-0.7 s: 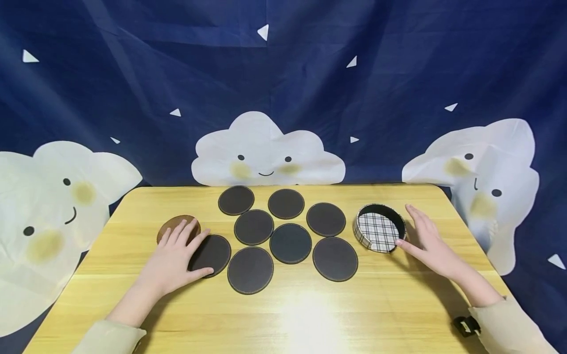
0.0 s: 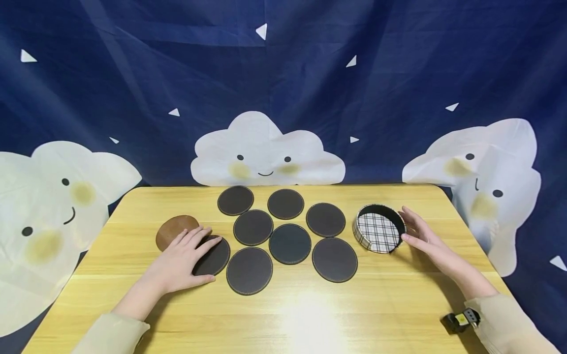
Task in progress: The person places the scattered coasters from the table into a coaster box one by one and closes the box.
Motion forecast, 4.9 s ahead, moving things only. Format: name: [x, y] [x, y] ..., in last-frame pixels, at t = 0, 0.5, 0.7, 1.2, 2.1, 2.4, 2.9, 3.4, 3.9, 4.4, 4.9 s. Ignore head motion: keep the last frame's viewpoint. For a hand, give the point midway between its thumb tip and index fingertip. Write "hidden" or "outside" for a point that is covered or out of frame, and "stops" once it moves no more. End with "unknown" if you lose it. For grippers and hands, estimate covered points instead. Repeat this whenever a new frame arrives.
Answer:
dark round coaster: [208, 256] [209, 256] [209, 255] [212, 252] [230, 241] [245, 237] [279, 231] [308, 225] [342, 222] [374, 222] [385, 227]
left hand: [216, 258] [217, 258] [217, 257] [219, 255] [237, 243] [252, 241] [286, 236] [316, 231] [350, 229] [382, 229] [393, 233]
right hand: [403, 222] [399, 226] [397, 227] stops

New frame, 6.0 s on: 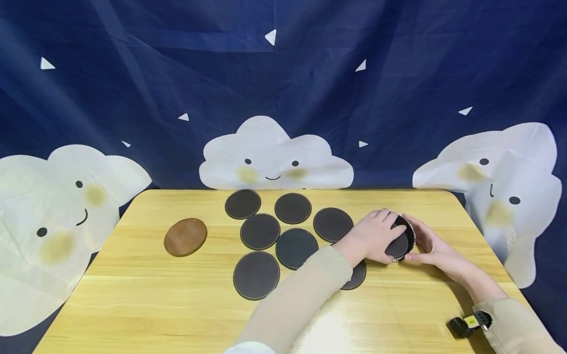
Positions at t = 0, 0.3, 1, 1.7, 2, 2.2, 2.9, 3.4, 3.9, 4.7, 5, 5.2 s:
dark round coaster: [346, 268] [346, 268] [346, 268] [346, 268] [346, 268] [346, 268] [344, 268] [344, 269] [344, 271] [343, 266] [347, 258] [348, 253]
left hand: [401, 245] [400, 245] [389, 249] [371, 264] [365, 273] [361, 278] [359, 281] [359, 281] [358, 283] [357, 277] [359, 268] [361, 262]

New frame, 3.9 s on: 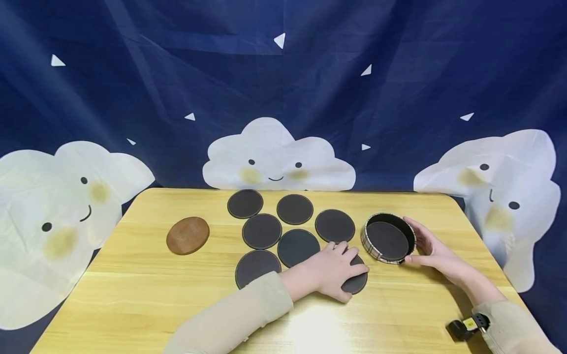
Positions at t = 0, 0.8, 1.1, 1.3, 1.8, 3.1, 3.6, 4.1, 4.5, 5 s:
dark round coaster: [346, 271] [345, 267] [349, 259] [350, 253] [354, 235] [388, 228] [394, 234] [393, 238] [391, 239] [389, 239]
left hand: [359, 284] [358, 278] [361, 269] [363, 263] [367, 244] [401, 237] [410, 243] [407, 248] [406, 246] [401, 242]

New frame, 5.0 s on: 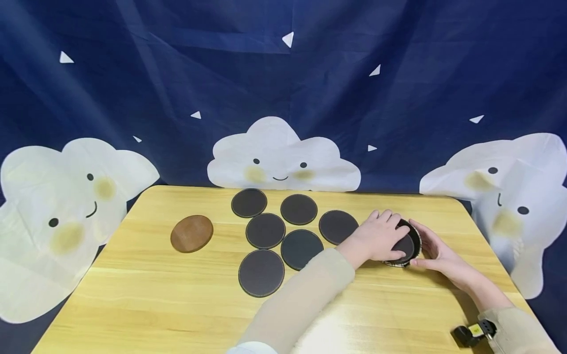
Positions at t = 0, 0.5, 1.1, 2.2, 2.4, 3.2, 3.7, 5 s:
dark round coaster: [338, 227] [338, 227] [338, 227] [339, 228] [340, 227] [347, 221] [369, 225] [397, 237]
left hand: [407, 244] [393, 240] [372, 230] [357, 232] [357, 232] [363, 226] [386, 230] [413, 247]

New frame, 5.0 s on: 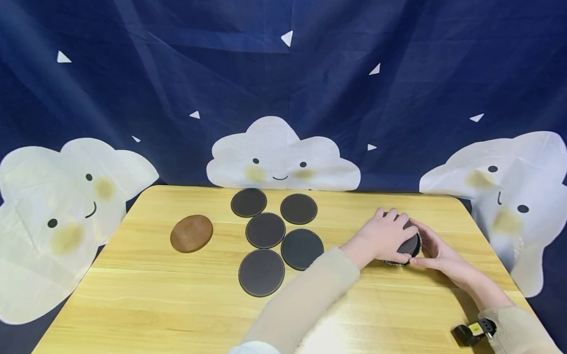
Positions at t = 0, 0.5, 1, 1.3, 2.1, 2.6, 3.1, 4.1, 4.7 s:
left hand: [413, 246] [413, 248] [412, 251] [412, 250] [401, 246] [382, 242] [362, 242] [332, 250] [321, 255]

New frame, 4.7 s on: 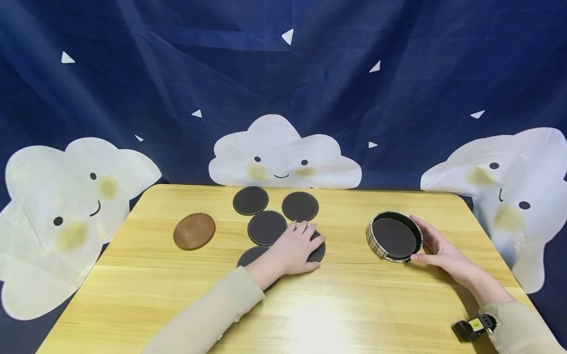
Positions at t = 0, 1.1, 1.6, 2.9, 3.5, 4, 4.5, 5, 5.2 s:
dark blue-gray round coaster: [304, 247] [305, 248] [312, 247] [346, 235] [367, 229] [380, 232] [391, 232] [398, 232] [400, 232]
left hand: [322, 252] [321, 254] [327, 255] [361, 242] [381, 236] [395, 240] [407, 242] [417, 238] [418, 240]

